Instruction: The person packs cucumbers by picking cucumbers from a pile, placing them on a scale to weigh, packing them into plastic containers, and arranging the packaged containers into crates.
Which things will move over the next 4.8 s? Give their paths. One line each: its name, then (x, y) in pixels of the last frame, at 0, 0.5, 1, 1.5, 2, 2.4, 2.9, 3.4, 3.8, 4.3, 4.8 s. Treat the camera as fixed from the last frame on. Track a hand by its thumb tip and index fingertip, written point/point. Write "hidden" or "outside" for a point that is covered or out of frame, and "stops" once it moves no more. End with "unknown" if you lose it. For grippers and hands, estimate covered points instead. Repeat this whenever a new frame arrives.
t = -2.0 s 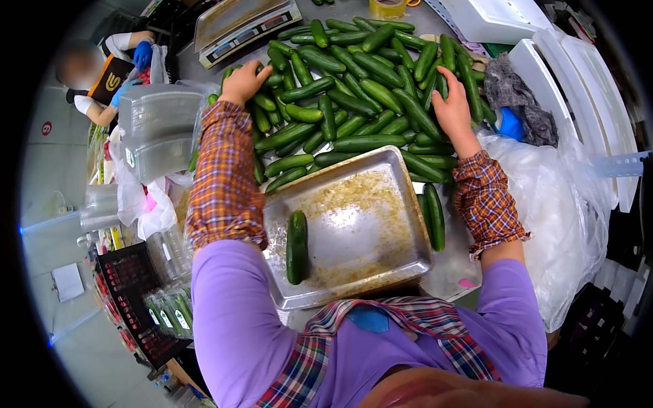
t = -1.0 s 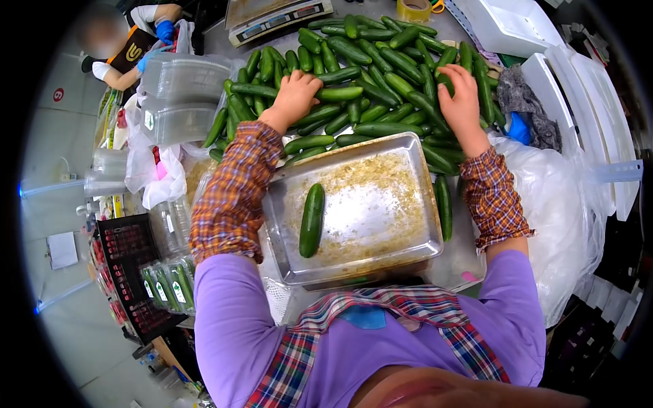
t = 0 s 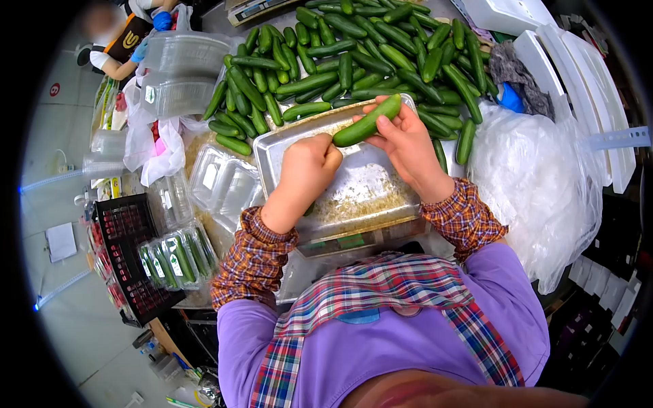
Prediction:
thick dark green cucumber: (309, 182) (309, 182) (311, 168) (270, 72) (270, 88) stops
curved light green cucumber: (367, 121) (392, 146) (369, 170) stops
plump dark green cucumber: hidden hidden hidden (334, 64) (361, 110) (368, 142) (369, 81) (377, 91) (383, 91) (388, 100) (382, 101)
left hand: (334, 148)/(327, 152) (259, 120)/(266, 145) (317, 186)/(300, 161) (290, 87)/(277, 77) (320, 103)/(324, 86) (321, 139)/(320, 133) (299, 107)/(284, 133) (352, 119)/(347, 118) (347, 121)/(347, 122) (347, 127)/(346, 128) (341, 128)/(340, 129)
right hand: (380, 117)/(376, 100) (391, 139)/(393, 113) (357, 133)/(361, 119) (345, 74)/(337, 66) (344, 82)/(329, 119) (346, 119)/(341, 155) (363, 96)/(369, 75) (392, 69)/(376, 77) (389, 82)/(385, 76) (414, 86)/(389, 78) (386, 110)/(385, 70)

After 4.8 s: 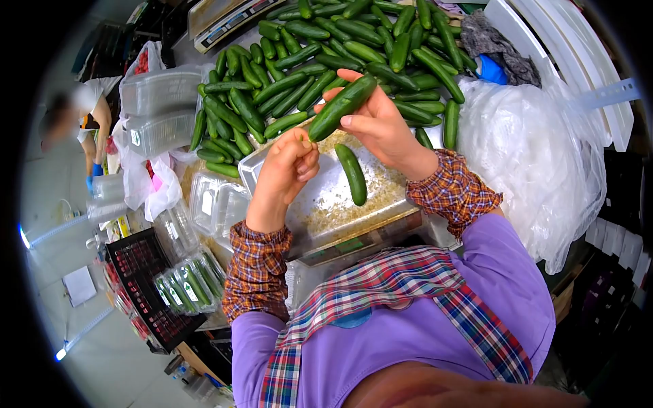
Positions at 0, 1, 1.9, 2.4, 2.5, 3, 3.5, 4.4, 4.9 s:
plump dark green cucumber: (342, 107) outside hidden hidden hidden hidden hidden hidden hidden
short green cucumber: hidden hidden hidden hidden hidden hidden (263, 55) (356, 253) (347, 262)
short dark green cucumber: hidden hidden hidden hidden hidden hidden hidden (387, 241) (378, 280)
left hand: (307, 143)/(307, 144) (218, 203)/(228, 211) (291, 282)/(292, 292) (315, 284)/(313, 297) (317, 284)/(316, 296) (313, 278)/(314, 289) (313, 282)/(313, 288) (302, 313)/(305, 305) (345, 329)/(316, 301)
right hand: (346, 117)/(339, 74) outside (297, 54)/(294, 48) (260, 57)/(269, 46) (247, 63)/(258, 48) (266, 57)/(255, 46) (257, 54)/(270, 58) (402, 251)/(356, 244) (385, 300)/(362, 268)

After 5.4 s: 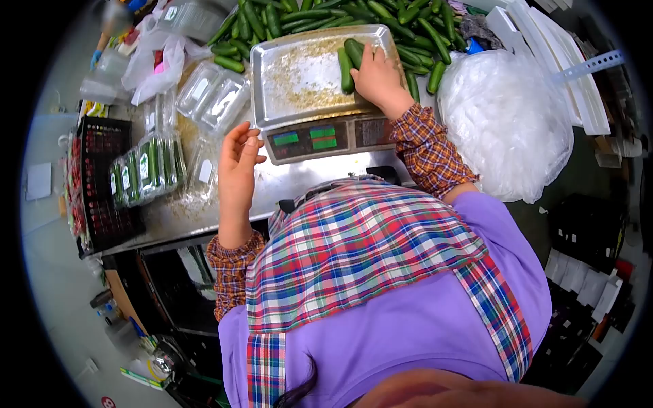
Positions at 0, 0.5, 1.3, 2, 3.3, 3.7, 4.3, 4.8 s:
curved light green cucumber: (346, 70) (346, 70) (346, 70) (346, 70) (239, 199) (240, 198) stops
short green cucumber: (356, 54) (344, 68) (344, 68) (334, 63) (216, 205) (217, 203) (210, 195) (210, 195)
short dark green cucumber: (374, 53) (352, 64) (354, 68) (328, 53) (186, 221) (190, 212) (198, 203) (198, 203)
clear labelled clamshell container: (209, 171) (209, 171) (209, 171) (209, 171) (209, 171) (209, 171) (223, 184) (223, 187)
left hand: (251, 138)/(249, 124) (198, 181)/(197, 170) (182, 180)/(183, 170) (293, 69)/(286, 78) (217, 221)/(206, 216) (235, 206)/(212, 193) (193, 193)/(196, 198) (179, 198)/(191, 196)
right hand: (353, 71)/(370, 44) (354, 61)/(375, 41) (357, 58)/(381, 44) (343, 75)/(351, 38) (240, 188)/(212, 193) (246, 192)/(228, 172) (251, 191)/(237, 165) (266, 181)/(272, 175)

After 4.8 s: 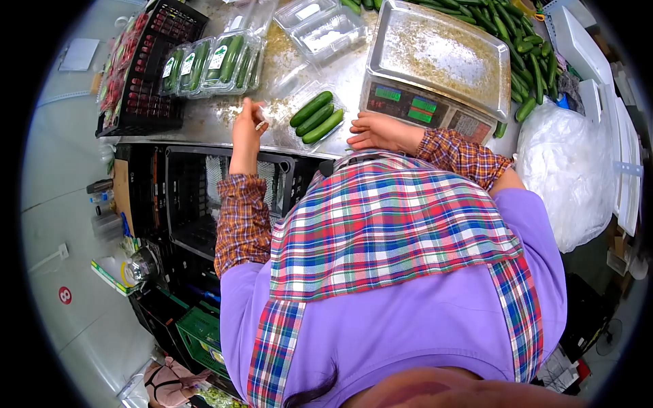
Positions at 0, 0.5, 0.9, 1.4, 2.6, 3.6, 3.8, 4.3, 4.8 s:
curved light green cucumber: (323, 126) (323, 126) (323, 126) (323, 126) (413, 42) (449, 54) stops
left hand: (248, 102)/(261, 105) (294, 134)/(272, 106) (273, 126)/(270, 120) (260, 113)/(261, 114) (337, 107)/(335, 97) (313, 58)/(315, 57) (336, 55)/(337, 53) (353, 51)/(350, 49) (372, 3)/(379, 0)
right hand: (353, 123)/(354, 121) (344, 115)/(343, 121) (331, 112)/(332, 121) (342, 100)/(340, 117) (421, 51)/(426, 39) (537, 105)/(537, 100) (537, 107)/(538, 103) (522, 91)/(521, 87) (536, 99)/(534, 94)

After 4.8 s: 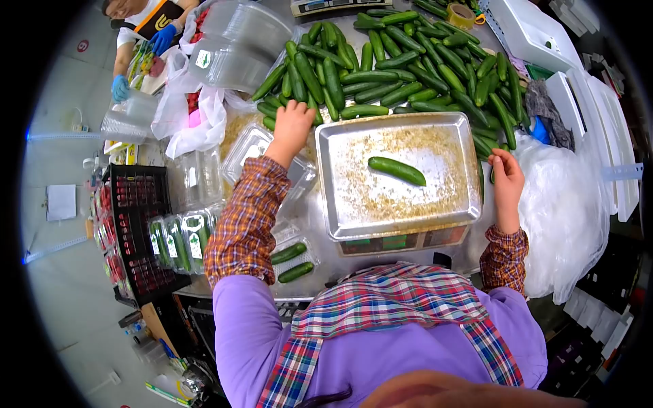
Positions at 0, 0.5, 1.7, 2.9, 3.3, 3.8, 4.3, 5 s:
small light green cucumber: (273, 111) (298, 101) (262, 96) (256, 95) stops
small dark green cucumber: hidden hidden hidden hidden (261, 93) (281, 116) stops
smooth dark green cucumber: hidden hidden hidden hidden hidden hidden (369, 17) (390, 199)
left hand: (306, 122)/(310, 114) (296, 104)/(298, 97) (294, 105)/(297, 96) (298, 113)/(297, 111) (247, 83)/(250, 81) (320, 123)/(321, 112) (280, 138)/(280, 128) (379, 231)/(361, 181)
right hand: (497, 158)/(494, 151) (494, 151)/(491, 144) (486, 143)/(483, 137) (487, 145)/(484, 140) (479, 142)/(477, 137) (399, 37)/(397, 33) (372, 20)/(377, 18) (429, 172)/(394, 173)

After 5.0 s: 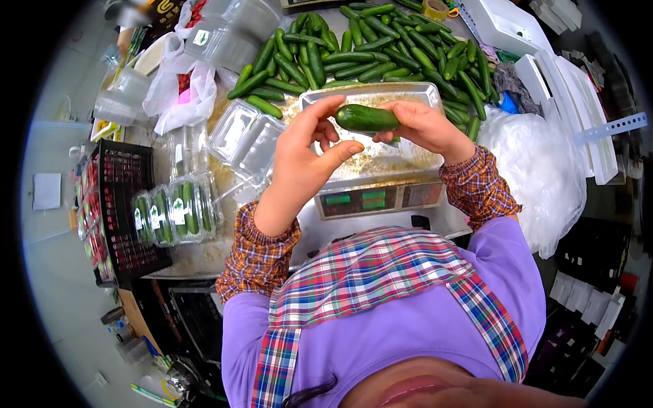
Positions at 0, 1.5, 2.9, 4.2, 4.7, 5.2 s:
curved light green cucumber: hidden (407, 116) (346, 142) (382, 142) stops
smooth dark green cucumber: (366, 118) (364, 172) (364, 172) (302, 169) (355, 170) (327, 151)
left hand: (359, 145)/(342, 104) (259, 151)/(267, 143) (251, 135)/(269, 139) (313, 152)/(298, 130) (342, 171)/(346, 152) (321, 155)/(314, 135)
right hand: (398, 104)/(369, 113) (420, 112)/(395, 123) (372, 157)/(379, 149) (406, 126)/(411, 114) (383, 133)/(387, 118) (399, 119)/(400, 106)

